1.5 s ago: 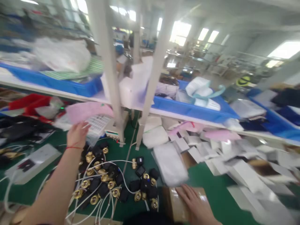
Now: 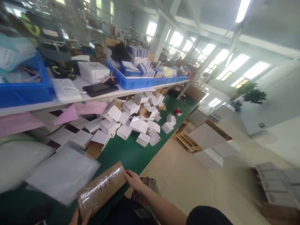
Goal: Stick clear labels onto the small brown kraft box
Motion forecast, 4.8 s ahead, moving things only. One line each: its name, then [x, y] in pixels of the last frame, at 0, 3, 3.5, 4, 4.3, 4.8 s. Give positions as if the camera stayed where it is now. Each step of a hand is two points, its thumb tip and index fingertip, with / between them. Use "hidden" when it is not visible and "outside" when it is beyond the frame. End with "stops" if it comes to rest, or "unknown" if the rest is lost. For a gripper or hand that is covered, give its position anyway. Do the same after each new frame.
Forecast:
taped brown kraft box: [102, 188] [144, 153] [139, 160] [131, 160] [129, 157] [129, 159]
red utility knife: hidden hidden hidden hidden [166, 140] [162, 153]
stool with floral cushion: [148, 187] [173, 175] [166, 185] [155, 199] [155, 199] hidden

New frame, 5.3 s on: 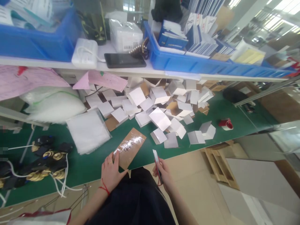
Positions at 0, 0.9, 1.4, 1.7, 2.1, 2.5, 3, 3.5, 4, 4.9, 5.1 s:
taped brown kraft box: [130, 148] [136, 147] [139, 147] [138, 147] [138, 146] [136, 147] [133, 153] stops
red utility knife: [158, 166] [183, 139] [179, 136] [178, 135] [177, 132] [175, 130] [166, 126] [157, 128] [157, 136] [158, 153] [158, 158]
left hand: [125, 168]/[117, 152] [131, 158]/[119, 152] [136, 142]/[133, 133] [135, 143]/[132, 133] [136, 138]/[134, 130] [137, 136]/[135, 130] [131, 137]/[130, 134] stops
right hand: [157, 161]/[155, 161] [150, 144]/[148, 143] [146, 139]/[146, 141] [146, 140]/[146, 141] [146, 139]/[146, 141] [147, 139]/[145, 141] [144, 140]/[143, 143] [144, 142]/[142, 145] [145, 148]/[142, 151] [146, 161]/[144, 164] [146, 165]/[144, 167]

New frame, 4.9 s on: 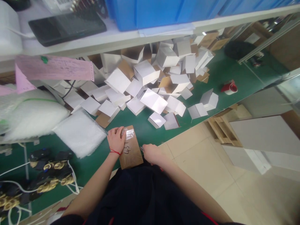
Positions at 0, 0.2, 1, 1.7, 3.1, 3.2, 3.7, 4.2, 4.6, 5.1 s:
taped brown kraft box: [130, 148] [130, 148] [130, 147] [128, 146] [122, 158] [122, 159] [124, 159] [125, 159] [126, 157] [124, 156]
red utility knife: [146, 153] [149, 156] [157, 167] [166, 155] [118, 194] [118, 194] [118, 194] [132, 171] [139, 160] [154, 139]
left hand: [125, 131]/[123, 128] [126, 131]/[124, 128] [126, 130]/[123, 127] [137, 146]/[127, 135] [122, 172]/[115, 151] [122, 174]/[116, 152] [122, 175]/[116, 152] [117, 178]/[114, 155] [115, 178]/[115, 156] [130, 164]/[132, 144]
right hand: [145, 151]/[144, 154] [147, 155]/[146, 157] [150, 166]/[149, 166] [157, 152]/[154, 151] [134, 152]/[111, 151] [134, 154]/[111, 152] [136, 160]/[117, 151] [142, 160]/[123, 147] [144, 133]/[140, 129] [152, 140]/[151, 137]

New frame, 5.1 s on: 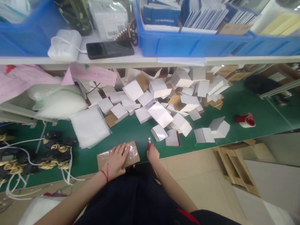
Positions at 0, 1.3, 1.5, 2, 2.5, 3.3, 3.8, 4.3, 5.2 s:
taped brown kraft box: [119, 157] [120, 158] [120, 158] [119, 158] [120, 158] [121, 158] [116, 159] [107, 171] [105, 168]
red utility knife: [150, 148] [153, 151] [152, 152] [150, 153] [150, 151] [158, 168] [147, 172] [137, 176] [129, 165]
left hand: [122, 166]/[129, 148] [123, 168]/[129, 147] [123, 169]/[129, 147] [122, 169]/[129, 147] [122, 170]/[129, 148] [127, 171]/[129, 147] [124, 154]/[124, 140] [99, 160]/[93, 160] [119, 159]/[119, 152]
right hand: [150, 151]/[150, 148] [142, 148]/[144, 152] [141, 148]/[144, 152] [142, 149]/[145, 152] [141, 148]/[146, 151] [149, 161]/[154, 164] unknown

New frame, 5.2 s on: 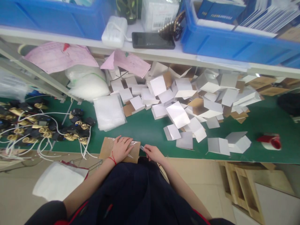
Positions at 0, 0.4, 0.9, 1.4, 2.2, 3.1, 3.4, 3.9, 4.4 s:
taped brown kraft box: [120, 151] [120, 151] [119, 151] [123, 153] [123, 134] [125, 133] [129, 134] [129, 135] [121, 130]
red utility knife: [148, 153] [149, 152] [153, 159] [146, 140] [155, 127] stops
left hand: [133, 146]/[133, 140] [133, 146]/[133, 140] [132, 145]/[132, 140] [107, 140]/[110, 138] [119, 155]/[121, 158] [118, 142]/[123, 126] [119, 144]/[124, 127] [120, 143]/[124, 126] [108, 121]/[114, 118]
right hand: [144, 149]/[145, 153] [144, 151]/[147, 155] [146, 156]/[148, 159] [144, 144]/[145, 147] [120, 133]/[122, 123] [132, 137]/[125, 127] [136, 137]/[128, 128] [133, 137]/[128, 129] [127, 121]/[130, 122]

